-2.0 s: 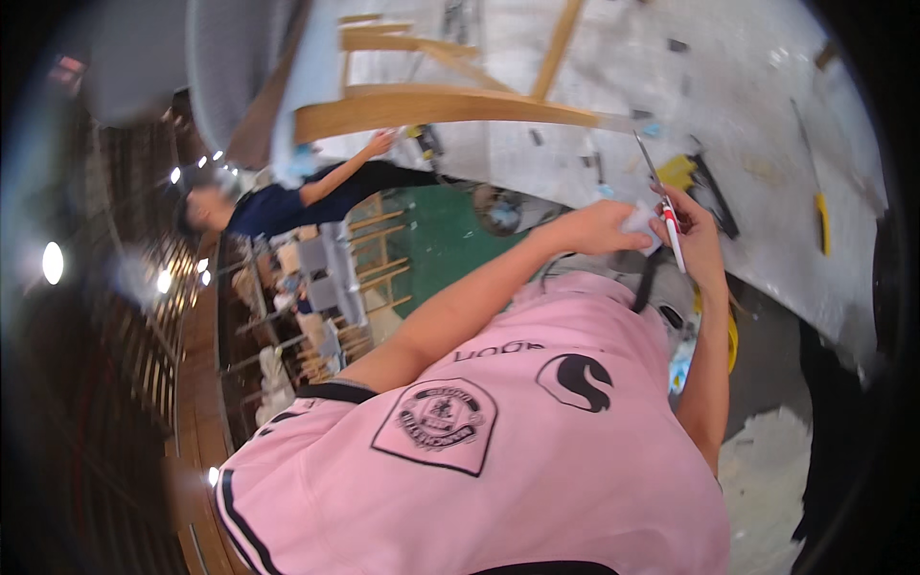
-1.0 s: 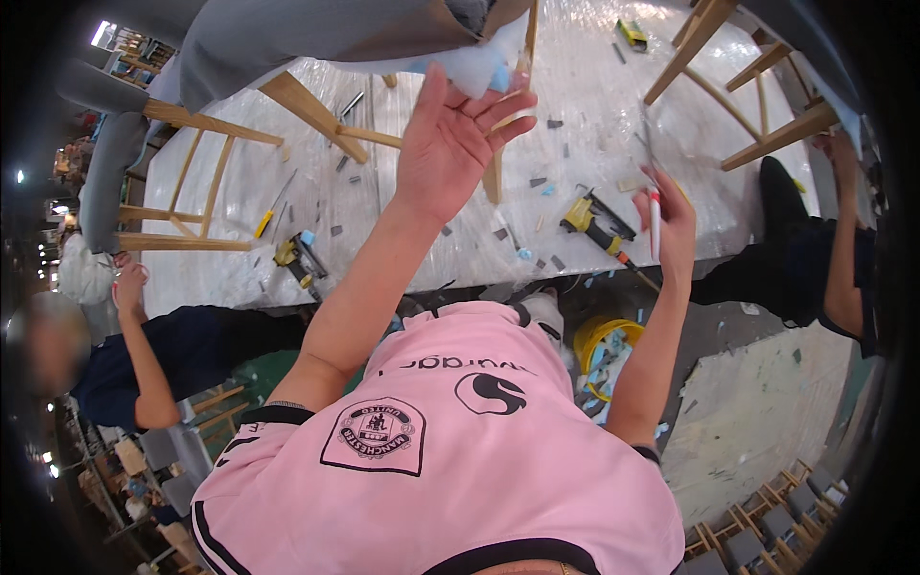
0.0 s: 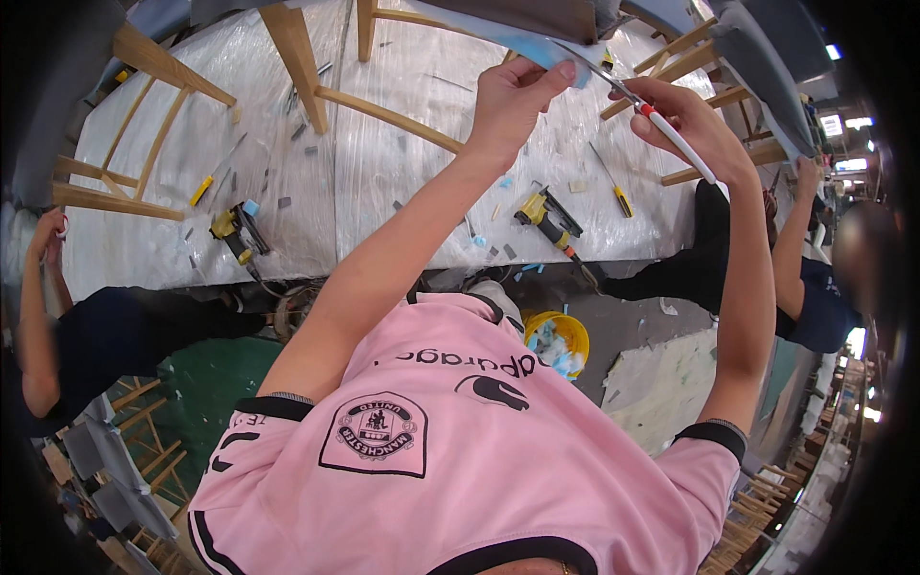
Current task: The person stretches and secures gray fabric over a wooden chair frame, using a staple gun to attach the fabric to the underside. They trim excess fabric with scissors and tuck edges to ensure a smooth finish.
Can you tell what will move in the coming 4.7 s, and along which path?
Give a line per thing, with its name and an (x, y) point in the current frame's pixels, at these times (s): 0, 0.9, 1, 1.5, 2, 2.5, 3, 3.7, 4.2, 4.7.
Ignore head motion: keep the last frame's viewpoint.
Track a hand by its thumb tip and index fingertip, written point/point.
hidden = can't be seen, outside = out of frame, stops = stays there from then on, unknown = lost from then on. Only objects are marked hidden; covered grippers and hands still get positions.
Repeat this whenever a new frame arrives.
red and white scissors: (645, 109) (641, 119) (636, 159) (498, 132) (502, 116) (504, 124) (607, 125) (596, 336) (615, 236) (614, 77)
wooden chair with gray fabric: (424, 26) (424, 26) (424, 26) (424, 26) (424, 26) (424, 26) (424, 26) outside outside outside
blue and white foam strip: (553, 57) (559, 65) (566, 62) (566, 62) (566, 62) (566, 62) (579, 85) hidden hidden hidden
left hand: (575, 71)/(568, 80) (566, 80)/(562, 85) (538, 70)/(536, 75) (513, 44)/(499, 54) (514, 44)/(497, 56) (511, 44)/(496, 56) (554, 74)/(549, 83) outside unknown
right hand: (624, 124)/(622, 92) (622, 142)/(621, 113) (609, 174)/(612, 145) (470, 131)/(489, 111) (471, 114)/(498, 90) (470, 128)/(492, 111) (569, 108)/(602, 95) (602, 323)/(599, 340) (606, 228)/(607, 230) (607, 80)/(599, 70)

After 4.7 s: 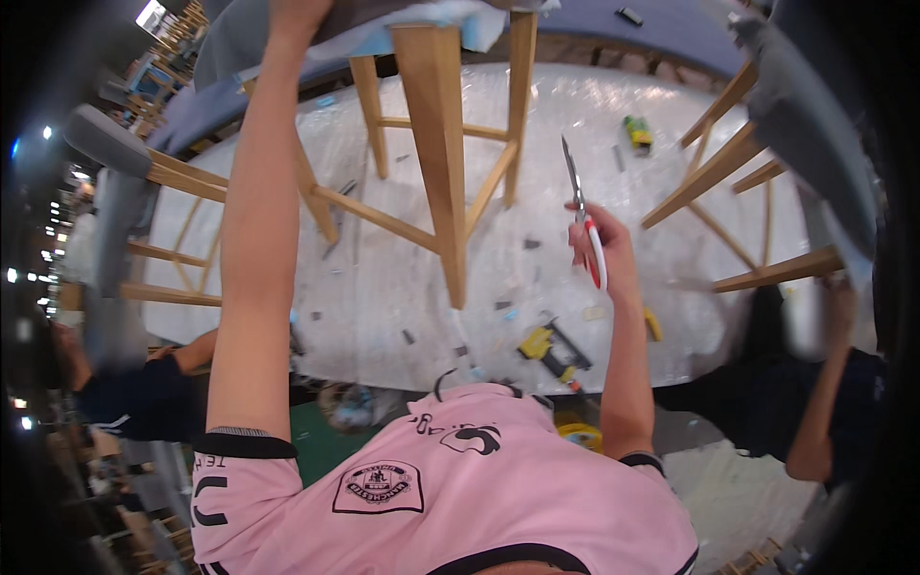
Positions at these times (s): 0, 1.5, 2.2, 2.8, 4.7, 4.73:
red and white scissors: (586, 218) hidden (532, 51) (529, 40) (587, 307) (585, 307)
wooden chair with gray fabric: (410, 50) (411, 57) (404, 59) (395, 58) (376, 202) (376, 202)
left hand: outside (433, 53)/outside (452, 57)/outside (416, 70)/outside (373, 342)/(352, 241) (370, 349)/(352, 252)
right hand: (570, 229)/(570, 209) (569, 65)/(527, 38) (559, 67)/(510, 39) (558, 71)/(517, 44) (574, 319)/(583, 303) (572, 319)/(581, 303)

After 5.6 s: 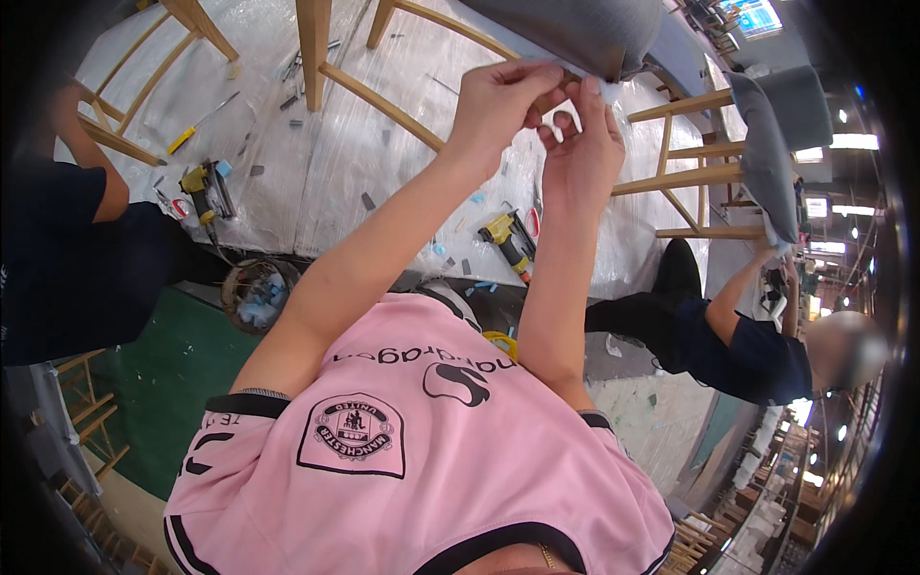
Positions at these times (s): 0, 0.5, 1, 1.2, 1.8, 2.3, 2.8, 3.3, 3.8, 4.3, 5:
wooden chair with gray fabric: (496, 29) (496, 29) (496, 29) (496, 29) (470, 24) outside outside outside outside outside outside
left hand: (553, 70)/(560, 76) (569, 74)/(570, 86) (560, 68)/(562, 79) (567, 65)/(568, 77) outside outside outside outside outside outside outside
right hand: (594, 82)/(576, 91) (591, 87)/(582, 92) (580, 75)/(563, 83) (583, 74)/(572, 83) (571, 120)/(566, 121) (609, 69)/(599, 70) outside outside outside outside (589, 60)/(588, 60)

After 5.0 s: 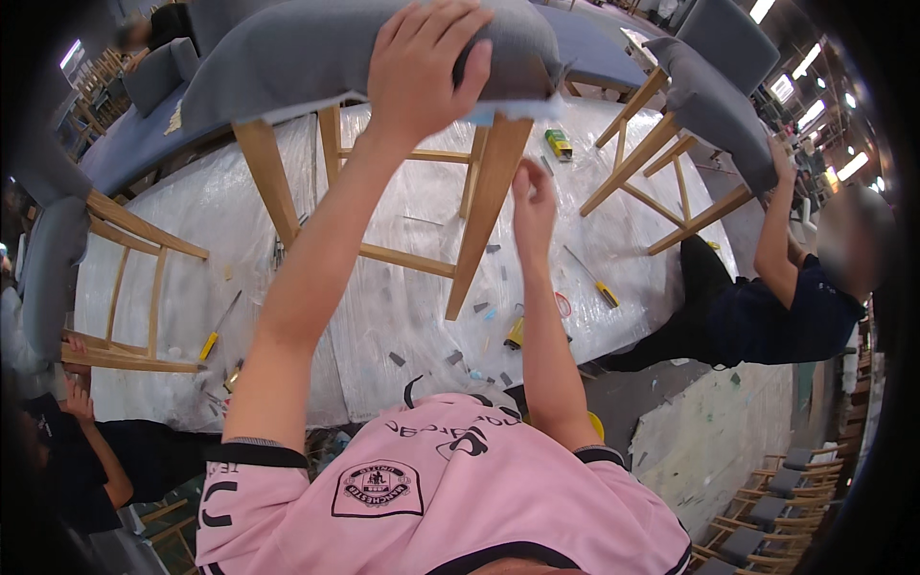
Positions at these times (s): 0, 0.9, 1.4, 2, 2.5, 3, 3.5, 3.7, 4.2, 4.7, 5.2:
wooden chair with gray fabric: (381, 86) (379, 160) (388, 118) (380, 114) (483, 97) (412, 71) (455, 131) (479, 129) (485, 149) (465, 103) (470, 106)
left hand: (484, 39)/(493, 14) (503, 258)/(507, 259) (493, 286)/(484, 279) (532, 230)/(473, 231) (426, 166)/(357, 128) (453, 36)/(405, 25) (548, 59)/(481, 20) (570, 77)/(508, 27) (571, 107)/(547, 39) (523, 159)/(504, 184) (512, 173)/(522, 192)
right hand: (518, 170)/(518, 163) (544, 223)/(534, 255) (524, 221)/(508, 239) (512, 56)/(488, 57) (622, 126)/(604, 115) (537, 142)/(523, 127) (563, 162)/(539, 162) (556, 161)/(544, 181) (561, 174)/(558, 218) (553, 166)/(551, 208) (555, 164)/(553, 208)

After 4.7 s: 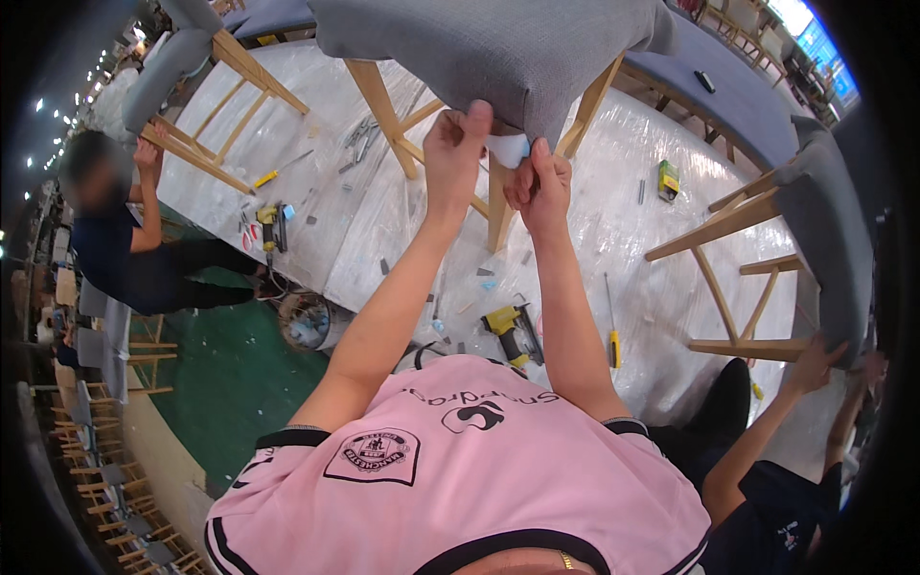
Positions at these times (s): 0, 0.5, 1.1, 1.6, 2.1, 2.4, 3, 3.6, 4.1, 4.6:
wooden chair with gray fabric: (489, 50) (493, 56) (492, 68) (495, 68) (493, 37) (472, 25) outside (500, 19) (501, 46) (480, 57)
left hand: (485, 108)/(470, 131) (483, 123)/(496, 151) (498, 141)/(506, 163) (502, 160)/(509, 164) (554, 131)/(520, 92) (511, 93)/(491, 64) (500, 20)/(502, 19) (580, 99)/(560, 61) (555, 137)/(535, 94) (536, 128)/(523, 126)
right hand: (546, 140)/(530, 187) (553, 141)/(534, 188) (557, 145)/(533, 196) (554, 163)/(538, 207) (558, 148)/(540, 193) (484, 141)/(480, 156) (491, 111)/(513, 100) (522, 161)/(534, 159) (500, 196)/(522, 183) (512, 145)/(484, 164)

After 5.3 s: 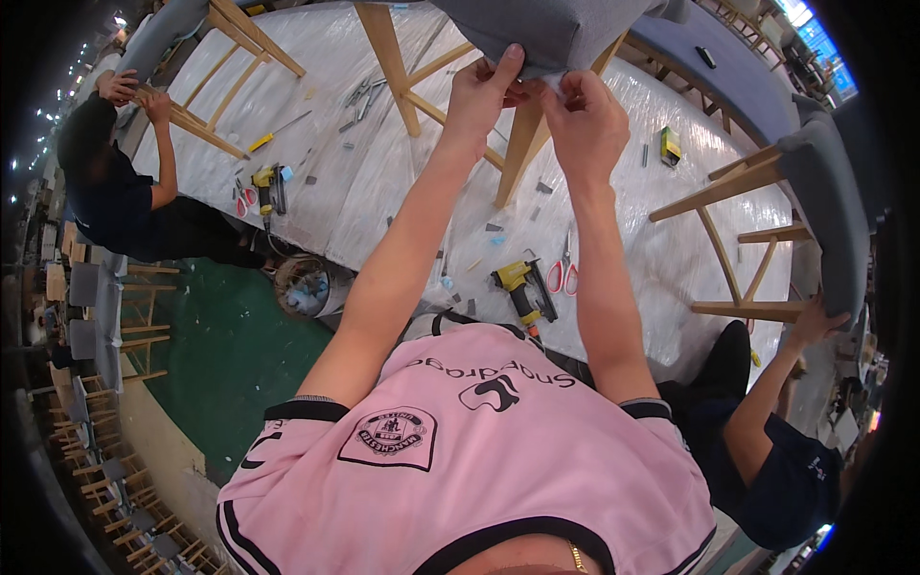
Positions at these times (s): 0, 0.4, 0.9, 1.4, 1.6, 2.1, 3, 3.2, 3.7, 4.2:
wooden chair with gray fabric: (525, 29) outside outside (480, 10) (464, 1) outside (452, 33) (452, 26) (438, 23) (425, 46)
white padding wad: (553, 83) (536, 197) (535, 285) (566, 273) (562, 210) (507, 131) (410, 89) (395, 100) hidden hidden
left hand: (518, 50)/(518, 76) (524, 50)/(524, 63) (573, 49)/(550, 25) (451, 102)/(434, 76) (410, 103)/(400, 90) (409, 89)/(409, 59) (409, 57)/(396, 52) (397, 58)/(390, 51) (371, 59)/(373, 50) (361, 61)/(360, 39)
right hand: (538, 82)/(563, 95) (522, 200)/(535, 206) (542, 285)/(531, 275) (563, 280)/(557, 282) (552, 207)/(547, 209) (517, 127)/(517, 121) (420, 88)/(416, 79) (400, 86)/(395, 80) (371, 73)/(375, 79) (585, 256)/(597, 254)

